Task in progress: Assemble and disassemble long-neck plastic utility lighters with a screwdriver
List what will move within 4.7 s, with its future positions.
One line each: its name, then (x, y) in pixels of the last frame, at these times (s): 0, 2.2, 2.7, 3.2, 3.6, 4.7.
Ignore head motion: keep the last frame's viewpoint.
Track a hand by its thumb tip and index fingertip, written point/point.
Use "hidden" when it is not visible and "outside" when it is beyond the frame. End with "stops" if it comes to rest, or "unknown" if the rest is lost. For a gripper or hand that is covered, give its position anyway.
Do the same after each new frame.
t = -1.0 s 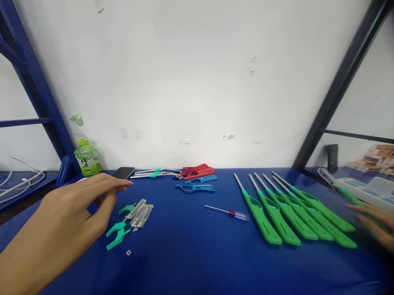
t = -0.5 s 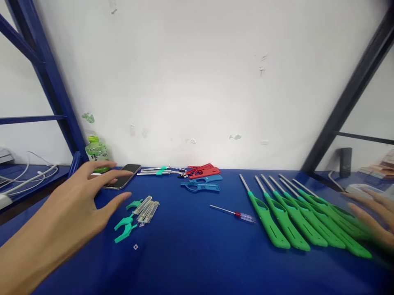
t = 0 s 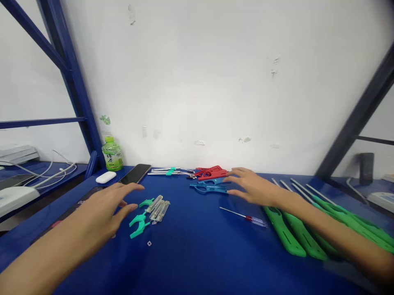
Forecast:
open blue lighter shell half: (209, 188) (227, 260) stops
right hand: (229, 192)/(223, 182) (247, 274)/(245, 271) (249, 274)/(246, 272) (247, 275)/(244, 272) (248, 272)/(244, 268) (249, 272)/(244, 269)

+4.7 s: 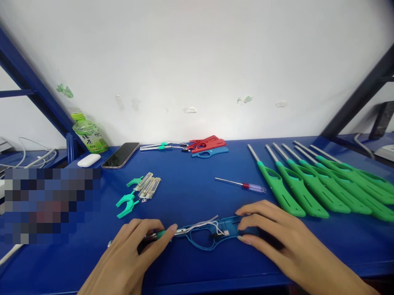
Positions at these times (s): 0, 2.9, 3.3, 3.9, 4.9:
metal lighter neck with teal collar and wires: (167, 234) (148, 238) (148, 238) (148, 238) (152, 238)
teal plastic trigger: (127, 209) hidden (200, 243) (201, 238) (209, 239)
right hand: (243, 237)/(238, 233) (227, 236)/(220, 234) (224, 237)/(218, 233) (225, 237)/(219, 236) (226, 240)/(221, 240)

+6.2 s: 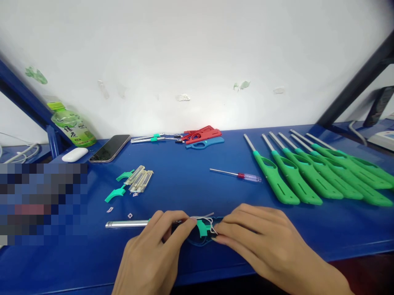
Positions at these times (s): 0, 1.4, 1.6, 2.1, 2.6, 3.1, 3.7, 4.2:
metal lighter neck with teal collar and wires: (147, 224) (152, 224) (153, 225) (155, 225) (159, 228) (159, 230) (162, 236) (163, 237)
left hand: (167, 231)/(194, 221) (175, 232)/(195, 223) (175, 242)/(197, 222) (192, 246)/(201, 226) (167, 237)/(179, 220) (165, 234)/(183, 225) (172, 234)/(195, 225) (173, 236)/(192, 228)
right hand: (219, 238)/(213, 234) (220, 238)/(218, 239) (220, 244)/(218, 240) (221, 243)/(222, 244) (221, 244)/(211, 232) (220, 244)/(206, 222) (218, 245)/(200, 224) (220, 248)/(210, 232)

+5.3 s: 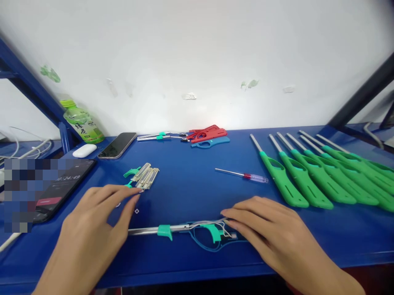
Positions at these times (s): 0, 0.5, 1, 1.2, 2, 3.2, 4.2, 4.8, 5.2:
open blue lighter shell half: (224, 234) (225, 233) (229, 233) (230, 233) (236, 234) stops
metal lighter neck with teal collar and wires: (166, 230) (166, 230) (166, 230) (166, 230) (166, 230) (166, 230) (166, 230) (157, 229) (158, 229)
clear plastic fuel tank: (146, 178) (148, 174) (236, 229) (239, 233) (238, 219) (234, 237) (250, 216) (253, 207) (250, 213)
small white plastic valve lever: (137, 211) (137, 211) (137, 211) (137, 211) (139, 206) (213, 235) (229, 216) (232, 205) (232, 214)
right hand: (235, 221)/(223, 215) (238, 218)/(224, 211) (237, 233)/(226, 204) (241, 234)/(231, 224) (239, 222)/(230, 214) (241, 236)/(225, 233) (250, 220)/(239, 219) (251, 208)/(241, 203) (251, 213)/(239, 213)

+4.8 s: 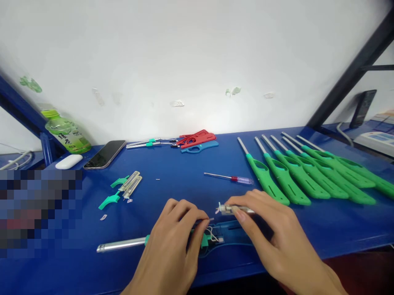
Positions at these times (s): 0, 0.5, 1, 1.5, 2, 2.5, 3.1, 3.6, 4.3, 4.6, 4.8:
clear plastic fuel tank: (236, 210) (234, 216) (233, 218) (231, 220) (229, 222) (228, 223) (227, 220) (226, 223) (227, 220) (226, 222) (226, 223)
small white plastic valve lever: (218, 209) (217, 218) (216, 220) (213, 220) (212, 222) stops
right hand: (236, 211)/(227, 207) (235, 216)/(224, 217) (235, 218)/(222, 217) (234, 220)/(219, 217) (234, 220)/(217, 218) (233, 223)/(216, 218) (233, 219)/(216, 215) (233, 224)/(216, 219) (233, 219)/(217, 214) (238, 221)/(215, 216) (239, 222)/(215, 218)

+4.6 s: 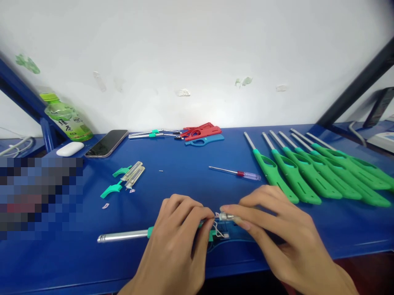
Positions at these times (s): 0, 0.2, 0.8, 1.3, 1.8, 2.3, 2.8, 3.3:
metal lighter neck with teal collar and wires: (150, 233) (149, 233) (149, 233) (133, 236) (150, 233) stops
teal plastic trigger: (212, 235) (212, 235) (212, 235) (212, 235) (208, 233) (212, 235) (204, 226) (204, 227)
small white plastic valve lever: (217, 216) (217, 217) (219, 217) (220, 217) (221, 222) stops
left hand: (205, 216)/(215, 222) (204, 218)/(215, 225) (204, 219)/(217, 220) (186, 234)/(200, 220) (200, 247)/(202, 228) (198, 247)/(213, 226) (198, 239)/(214, 226) (189, 240)/(215, 225)
right hand: (246, 217)/(223, 210) (247, 218)/(222, 212) (239, 217)/(222, 211) (237, 212)/(230, 213) (242, 223)/(225, 216) (240, 221)/(223, 216) (243, 221)/(224, 220) (246, 222)/(226, 220)

